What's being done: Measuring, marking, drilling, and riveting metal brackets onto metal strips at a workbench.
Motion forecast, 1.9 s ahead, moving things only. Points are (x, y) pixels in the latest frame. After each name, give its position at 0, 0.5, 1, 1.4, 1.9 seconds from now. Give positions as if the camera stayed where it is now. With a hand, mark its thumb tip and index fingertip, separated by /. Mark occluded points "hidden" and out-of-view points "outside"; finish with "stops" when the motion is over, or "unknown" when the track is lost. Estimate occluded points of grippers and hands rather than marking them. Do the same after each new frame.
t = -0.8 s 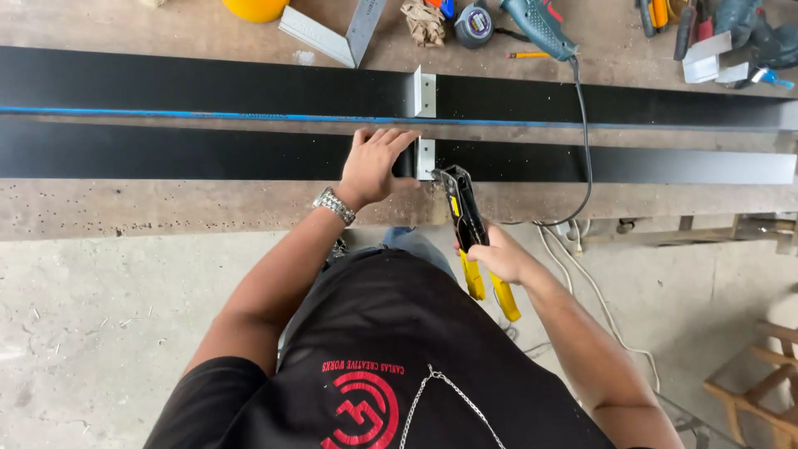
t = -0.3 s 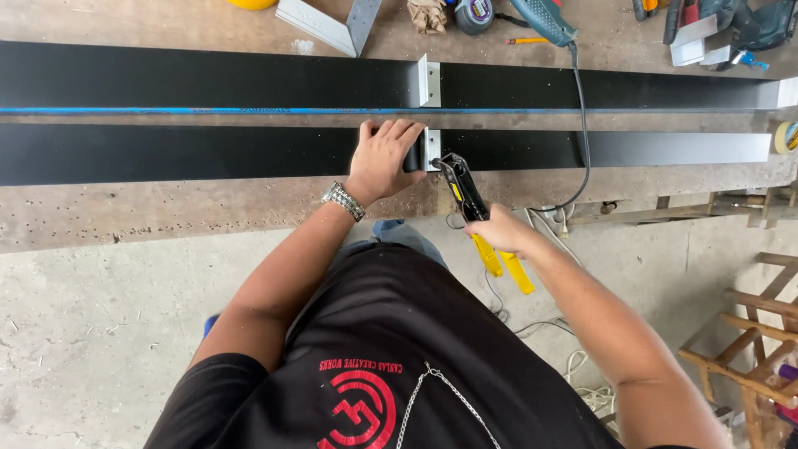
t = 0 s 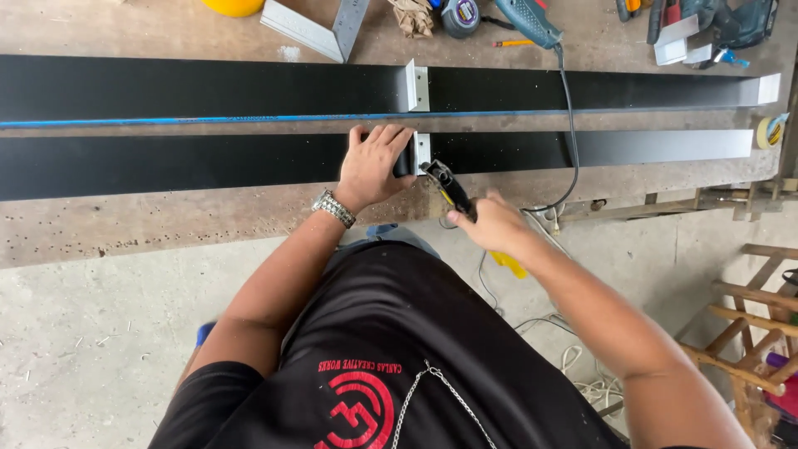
yellow-handled hand riveter: (471, 215) (474, 217) (478, 213) (455, 222) (476, 223)
right hand: (447, 215)/(467, 220) (456, 224)/(476, 220) (467, 227)/(474, 212) (426, 218)/(448, 227) (459, 237)/(461, 231)

